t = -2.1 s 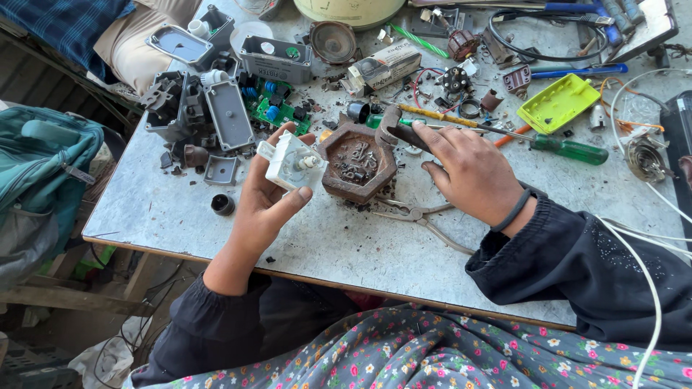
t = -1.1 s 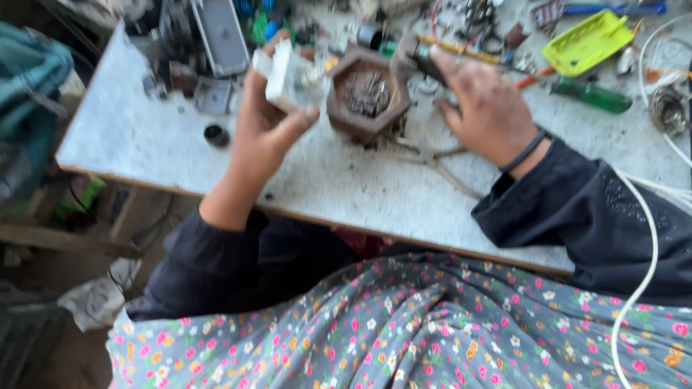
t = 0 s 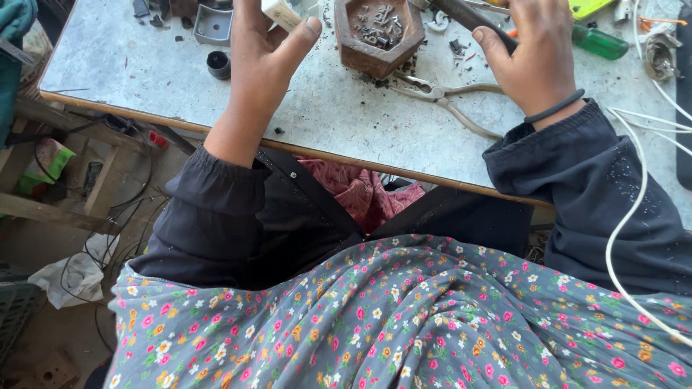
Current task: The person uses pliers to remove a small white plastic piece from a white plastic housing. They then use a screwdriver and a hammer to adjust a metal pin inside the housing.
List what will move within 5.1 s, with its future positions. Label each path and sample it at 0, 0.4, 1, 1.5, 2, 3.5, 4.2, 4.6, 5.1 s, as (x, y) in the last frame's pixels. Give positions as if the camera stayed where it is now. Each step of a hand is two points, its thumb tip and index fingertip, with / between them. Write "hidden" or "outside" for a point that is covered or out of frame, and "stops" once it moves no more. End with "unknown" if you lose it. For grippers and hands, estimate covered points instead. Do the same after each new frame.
white plastic housing with metal pin: (287, 11) (297, 6) (304, 7) (313, 18) (307, 25) (331, 52) (342, 53) stops
metal claw hammer: (470, 18) (470, 32) (472, 43) (497, 32) (493, 33) outside (430, 30) (450, 23) outside
left hand: (313, 31)/outside (324, 42)/outside (334, 41)/outside (339, 55)/outside (334, 58)/outside (352, 91)/(327, 18) (357, 91)/(333, 20) (356, 90)/(333, 23) (356, 92)/(330, 25)
right hand: (484, 43)/(502, 7) (479, 47)/(497, 0) (489, 61)/(503, 9) (485, 74)/(493, 24) (495, 65)/(506, 16) (486, 48)/(490, 2) (450, 81)/(434, 37) (451, 76)/(433, 26) (483, 53)/outside

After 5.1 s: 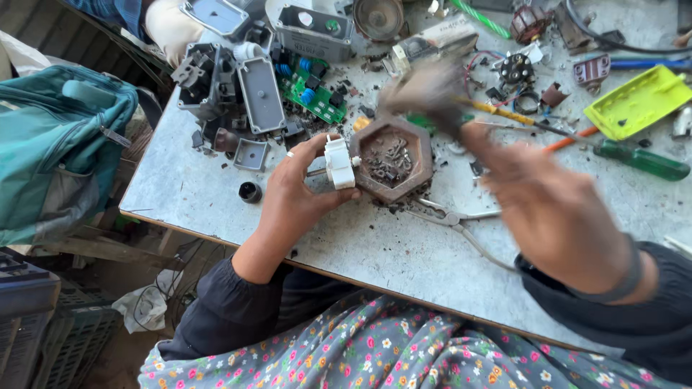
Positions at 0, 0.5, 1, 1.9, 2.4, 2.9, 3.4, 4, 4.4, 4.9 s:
white plastic housing with metal pin: (339, 163) (337, 163) (328, 192) (390, 238) (367, 224) (362, 229) (357, 233) (356, 211) (355, 213) (381, 230)
metal claw hammer: (470, 135) (445, 133) (439, 138) (448, 148) stops
left hand: (357, 195)/(329, 133) (358, 193)/(328, 134) (360, 222)/(341, 148) (384, 275)/(417, 202) (347, 232)/(392, 170) (342, 234)/(400, 179) (334, 229)/(402, 187) (365, 237)/(363, 161) (385, 242)/(357, 168) (402, 260)/(389, 185)
right hand: (481, 185)/(469, 129) (473, 177)/(445, 135) (457, 170)/(434, 141) (457, 208)/(442, 196) (508, 135)/(510, 120) (502, 137)/(504, 126) (479, 148)/(472, 134) (463, 157)/(463, 120) (464, 160)/(465, 110) (412, 243)/(413, 216)

